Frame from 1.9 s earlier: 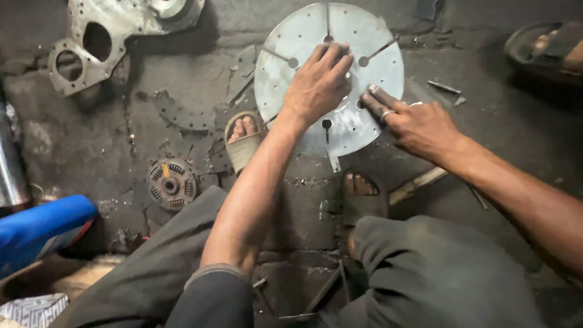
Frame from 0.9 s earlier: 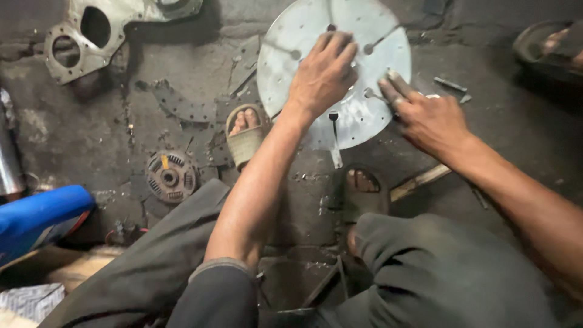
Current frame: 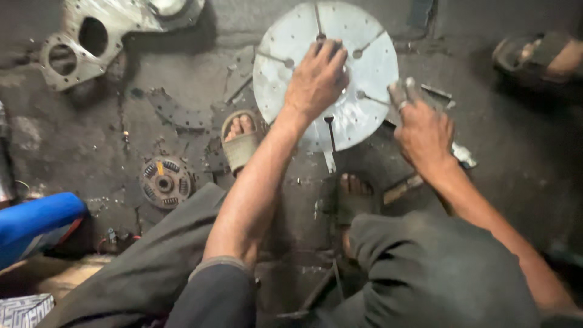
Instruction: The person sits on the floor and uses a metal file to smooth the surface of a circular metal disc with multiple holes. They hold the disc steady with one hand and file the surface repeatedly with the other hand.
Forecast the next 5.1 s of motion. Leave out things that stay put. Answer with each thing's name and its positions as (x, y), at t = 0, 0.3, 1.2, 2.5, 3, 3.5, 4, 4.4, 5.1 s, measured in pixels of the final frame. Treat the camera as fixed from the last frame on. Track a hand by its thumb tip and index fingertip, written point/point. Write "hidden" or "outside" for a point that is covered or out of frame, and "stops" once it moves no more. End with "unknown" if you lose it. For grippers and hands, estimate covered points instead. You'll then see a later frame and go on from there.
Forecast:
flat metal file: (412, 92) (407, 89) (407, 92) (407, 84) (410, 94) (400, 54) (401, 90) (408, 95) (408, 95)
left hand: (341, 74)/(344, 50) (339, 72)/(343, 51) (341, 70)/(345, 46) (343, 78)/(348, 54) (341, 82)/(346, 59) (342, 77)/(347, 55) (342, 83)/(349, 62) stops
right hand: (400, 129)/(387, 95) (403, 124)/(396, 105) (398, 122)/(398, 80) (399, 110)/(394, 76) (397, 109)/(393, 78) (404, 93)/(394, 59) (405, 105)/(389, 72) (406, 118)/(391, 74) (406, 111)/(390, 76)

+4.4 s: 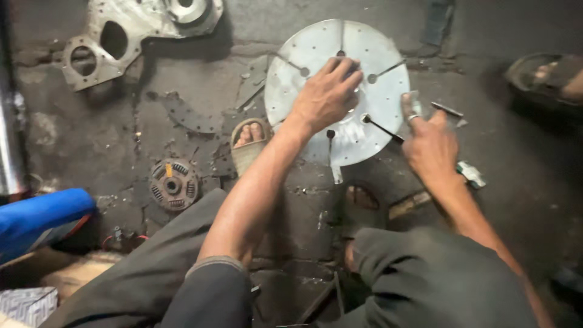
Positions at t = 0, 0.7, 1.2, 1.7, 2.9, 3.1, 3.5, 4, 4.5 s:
slotted circular metal disc: (337, 92) (338, 90) (336, 84) (332, 89) (338, 85) (334, 83) (332, 86) (335, 80) (338, 86)
flat metal file: (414, 103) (415, 104) (415, 70) (409, 82) (410, 105) (398, 71) (403, 97) (403, 87) (357, 129)
right hand: (412, 126)/(398, 82) (413, 119)/(397, 84) (413, 109)/(403, 79) (408, 106)/(394, 78) (406, 122)/(387, 91) (402, 101)/(388, 79) (398, 119)/(391, 93) (408, 114)/(391, 90) (369, 138)/(368, 124)

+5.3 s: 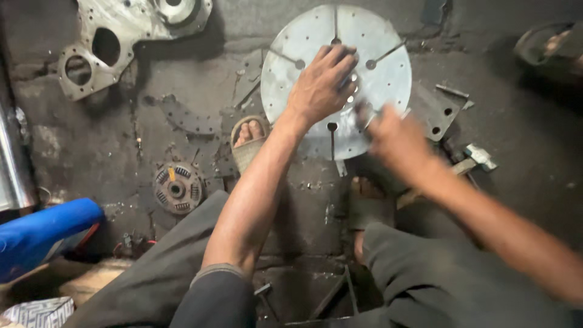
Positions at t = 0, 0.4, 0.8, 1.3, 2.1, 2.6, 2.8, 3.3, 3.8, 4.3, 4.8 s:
slotted circular metal disc: (336, 82) (338, 77) (350, 76) (347, 80) (339, 83) (341, 85) (343, 83) (341, 88) (341, 91) (340, 83) (338, 90)
flat metal file: (369, 112) (389, 93) (394, 104) (378, 117) (377, 108) (380, 117) (389, 121) (378, 104) (395, 123) (394, 112) (381, 95)
left hand: (352, 81)/(356, 59) (356, 82)/(339, 56) (344, 96)/(356, 78) (351, 94)/(360, 73) (356, 93)/(354, 79) (357, 93)/(354, 77) (355, 94)/(353, 78) (353, 93)/(352, 76) (354, 90)/(349, 75) (353, 92)/(348, 77) (350, 96)/(346, 81)
right hand: (379, 137)/(359, 101) (399, 116)/(376, 91) (396, 120)/(369, 104) (388, 132)/(366, 120) (388, 143)/(369, 107) (390, 146)/(368, 114) (396, 150)/(375, 117) (386, 131)/(368, 106) (401, 145)/(375, 113) (389, 141)/(373, 109) (387, 127)/(370, 99)

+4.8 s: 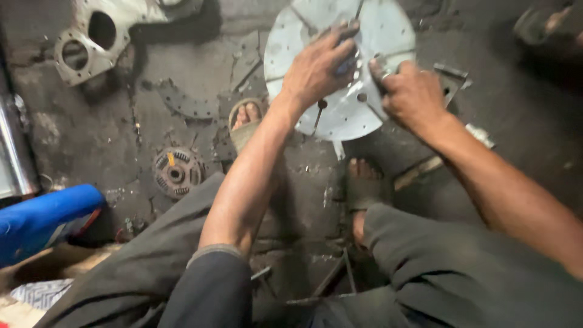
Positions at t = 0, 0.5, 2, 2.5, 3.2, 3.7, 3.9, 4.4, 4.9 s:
flat metal file: (385, 68) (399, 81) (407, 104) (420, 62) (421, 48) (411, 54) (392, 60) (395, 64) (419, 56)
right hand: (392, 102)/(374, 73) (407, 108)/(384, 75) (400, 117)/(401, 78) (412, 88)/(408, 61) (417, 90)/(413, 47) (396, 74)/(396, 74) (399, 81)/(380, 63) (405, 89)/(394, 58) (401, 86)/(409, 80)

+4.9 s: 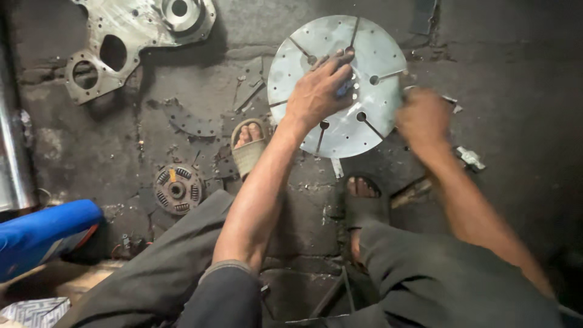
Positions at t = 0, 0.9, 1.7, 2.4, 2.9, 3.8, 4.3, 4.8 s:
flat metal file: (406, 84) (403, 96) (406, 96) (407, 97) (407, 96) (405, 88) (390, 134) (395, 128)
left hand: (350, 94)/(345, 76) (348, 99)/(344, 74) (347, 98)/(341, 79) (345, 98)/(341, 74) (345, 98)/(341, 78) (347, 97)/(341, 77) (347, 90)/(341, 68) (347, 89)/(342, 61)
right hand: (392, 111)/(399, 106) (389, 129)/(387, 103) (397, 132)/(398, 101) (398, 123)/(394, 91) (404, 116)/(397, 82) (398, 132)/(396, 97) (393, 146)/(389, 112) (392, 145)/(393, 111)

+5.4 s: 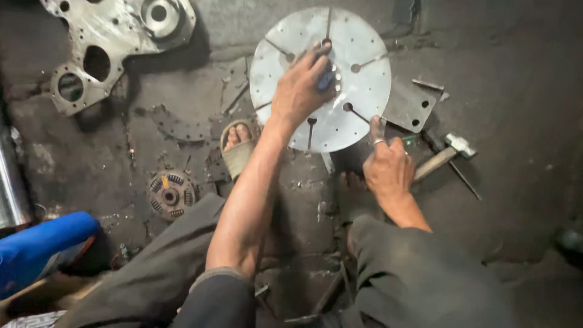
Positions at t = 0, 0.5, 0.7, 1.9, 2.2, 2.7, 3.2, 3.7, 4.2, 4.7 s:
flat metal file: (381, 129) (392, 138) (401, 150) (388, 105) (384, 111) (362, 90) (374, 107) (387, 108) (366, 97) (373, 100)
right hand: (380, 142)/(376, 109) (390, 149)/(383, 123) (406, 153)/(397, 141) (376, 116)/(374, 94) (371, 112)/(370, 90) (363, 110)/(359, 93) (370, 121)/(355, 102) (373, 127)/(361, 108) (371, 120)/(362, 103) (374, 122)/(361, 105)

